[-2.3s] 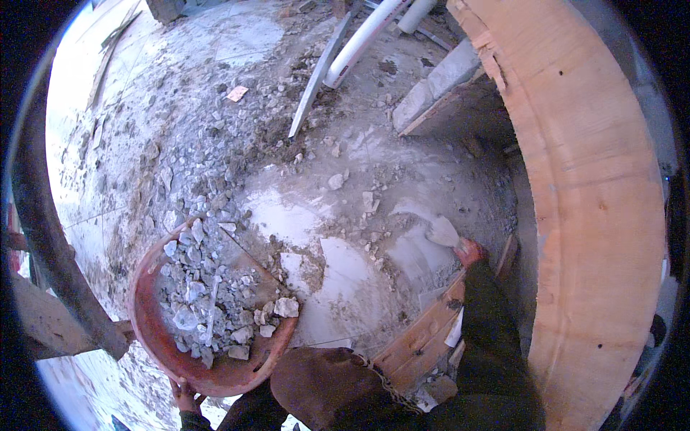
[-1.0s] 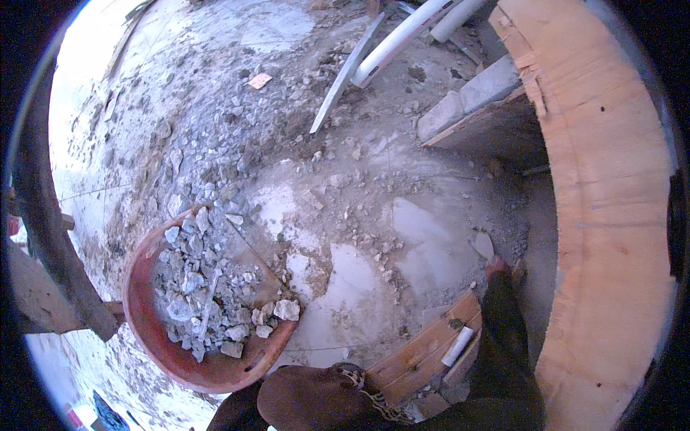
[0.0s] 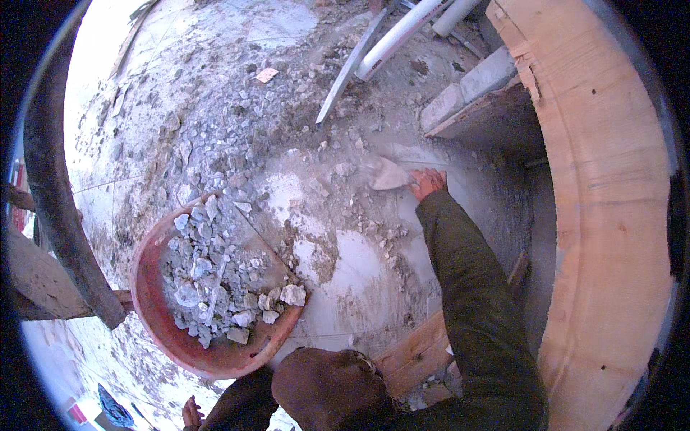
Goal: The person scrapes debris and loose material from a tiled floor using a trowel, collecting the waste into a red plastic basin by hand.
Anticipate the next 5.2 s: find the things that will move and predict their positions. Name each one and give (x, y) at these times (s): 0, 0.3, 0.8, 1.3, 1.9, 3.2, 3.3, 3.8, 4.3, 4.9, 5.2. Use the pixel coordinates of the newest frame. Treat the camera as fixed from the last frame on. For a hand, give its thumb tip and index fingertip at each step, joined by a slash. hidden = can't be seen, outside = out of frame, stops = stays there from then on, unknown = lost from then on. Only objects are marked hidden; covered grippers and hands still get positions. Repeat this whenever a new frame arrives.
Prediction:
metal trowel: (395, 177) (430, 274) (411, 299) (398, 306) (391, 235) (386, 200) (402, 239) (367, 244) (313, 238) (311, 242) (329, 246)
left hand: (192, 400)/(192, 397) (199, 407)/(197, 401) (188, 399)/(193, 398) (186, 391)/(191, 390) (191, 390)/(196, 389) (189, 408)/(198, 403) (194, 409)/(204, 405) (188, 401)/(197, 396) (184, 403)/(192, 397) (177, 357)/(177, 353) (184, 348)/(180, 338)
right hand: (411, 189)/(415, 173) (437, 291)/(446, 278) (410, 320)/(420, 307) (398, 326)/(412, 310) (393, 264)/(402, 245) (404, 221)/(406, 198) (417, 259)/(422, 239) (378, 268)/(386, 245) (323, 266)/(325, 243) (328, 266)/(329, 243) (345, 272)/(349, 250)

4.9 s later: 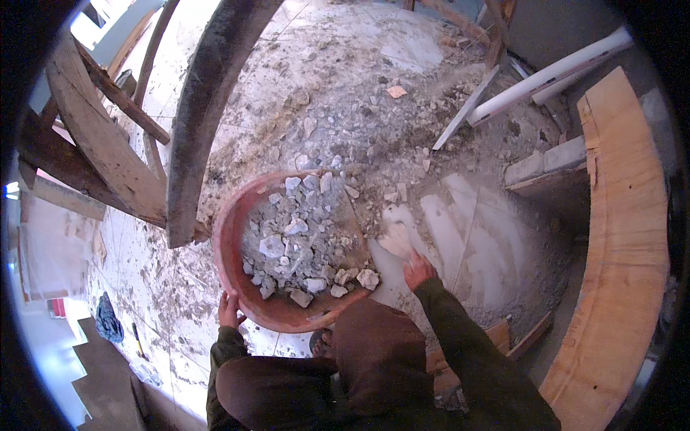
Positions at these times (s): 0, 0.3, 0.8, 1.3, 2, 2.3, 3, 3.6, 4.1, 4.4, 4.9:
metal trowel: (399, 244) (412, 252) (457, 245) (453, 241) (369, 193) (442, 200) (336, 196) (428, 109) (434, 125) (444, 113) (418, 117)
left hand: (233, 293)/(229, 291) (241, 289)/(240, 280) (260, 306)/(254, 297) (255, 311)/(249, 306) (253, 326)/(248, 326) (252, 328)/(247, 328) (252, 331)/(247, 332) (146, 195)/(105, 189) (207, 110)/(172, 95) (205, 113)/(170, 99) (211, 116)/(174, 105)
right hand: (405, 267)/(412, 250) (417, 277)/(426, 261) (468, 268)/(476, 251) (455, 260)/(463, 251) (398, 204)/(389, 192) (453, 219)/(452, 206) (372, 199)/(358, 188) (441, 128)/(452, 123) (430, 143)/(446, 144) (446, 133)/(460, 128) (426, 81)/(427, 79)

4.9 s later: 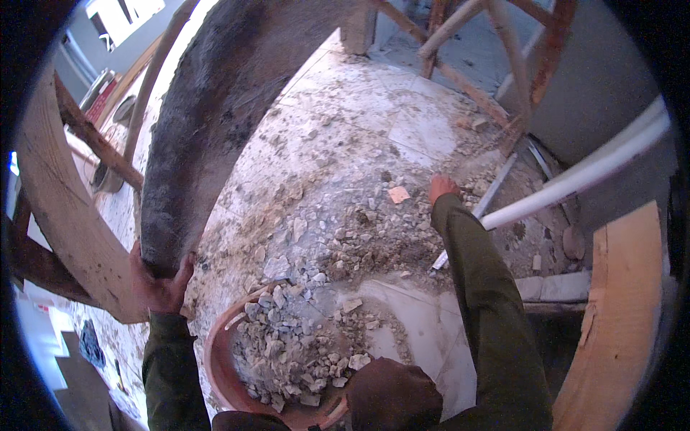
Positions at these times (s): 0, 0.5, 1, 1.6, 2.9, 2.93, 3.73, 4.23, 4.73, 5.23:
metal trowel: (421, 223) (389, 228) (384, 166) (357, 181) (410, 205) (405, 214) (499, 254) (483, 247) (497, 265) (480, 272)
left hand: (186, 256)/(146, 237) (195, 273)/(152, 259) (196, 268)/(154, 251) (206, 268)/(165, 249) (196, 272)/(152, 256) (195, 272)/(151, 256) (195, 267)/(151, 251) (194, 263)/(153, 247) (189, 264)/(150, 248) (184, 263)/(151, 249)
right hand: (436, 186)/(438, 182) (414, 226)/(414, 221) (396, 174)/(397, 170) (375, 186)/(374, 182) (422, 214)/(424, 208) (423, 216)/(425, 211) (506, 248)/(515, 241) (485, 256)/(491, 252) (502, 265)/(507, 260) (495, 272)/(503, 266)

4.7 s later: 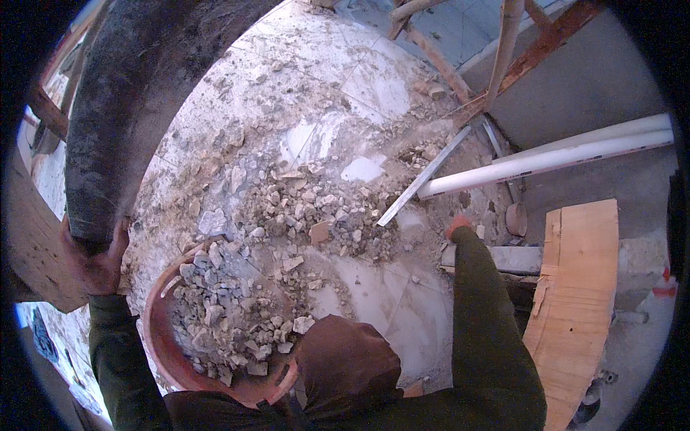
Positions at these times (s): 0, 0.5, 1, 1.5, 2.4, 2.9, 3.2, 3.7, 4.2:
metal trowel: (441, 228) (423, 234) (404, 222) (380, 246) (396, 188) (368, 187) (366, 181) (371, 217) (447, 227)
left hand: (117, 224)/(75, 209) (112, 223)/(77, 210) (110, 224)/(71, 211) (116, 222)/(75, 209) (123, 223)/(79, 207) (128, 222)/(81, 206) (127, 227)/(83, 212) (142, 228)/(96, 207) (129, 219)/(83, 203)
right hand: (446, 230)/(452, 225) (438, 236)/(446, 231) (411, 222)/(420, 215) (388, 246)/(397, 245) (404, 198)/(411, 194) (385, 188)/(388, 178) (373, 182)/(380, 171) (363, 208)/(372, 198) (449, 233)/(453, 231)

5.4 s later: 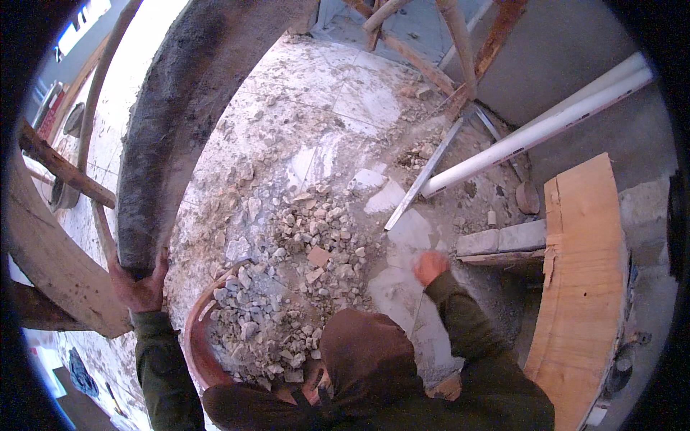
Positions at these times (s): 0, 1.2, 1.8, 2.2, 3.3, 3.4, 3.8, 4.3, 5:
metal trowel: (408, 262) (369, 251) (332, 284) (389, 293) (367, 306) (349, 294) (299, 291) (394, 297) (318, 275)
right hand: (414, 262)/(422, 260) (373, 253)/(380, 250) (361, 298)/(363, 289) (396, 303)/(402, 300) (377, 311)/(381, 305) (353, 302)/(358, 295) (321, 298)/(324, 289) (402, 308)/(406, 308) (337, 291)/(338, 285)

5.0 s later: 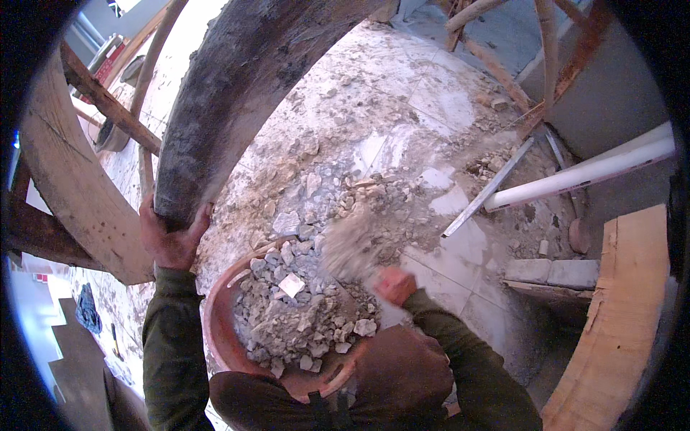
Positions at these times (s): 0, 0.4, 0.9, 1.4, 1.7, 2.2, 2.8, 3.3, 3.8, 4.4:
metal trowel: (361, 267) (420, 296) (387, 243) (332, 249) (302, 243) (312, 244) (281, 285) (404, 308) (333, 250) (387, 281)
right hand: (376, 288)/(379, 281) (423, 314)/(427, 310) (389, 248)/(395, 245) (348, 265)/(360, 267) (323, 255)/(333, 250) (329, 261)/(335, 254) (316, 297)/(313, 288) (416, 323)/(419, 321) (338, 251)/(348, 253) (400, 303)/(402, 298)

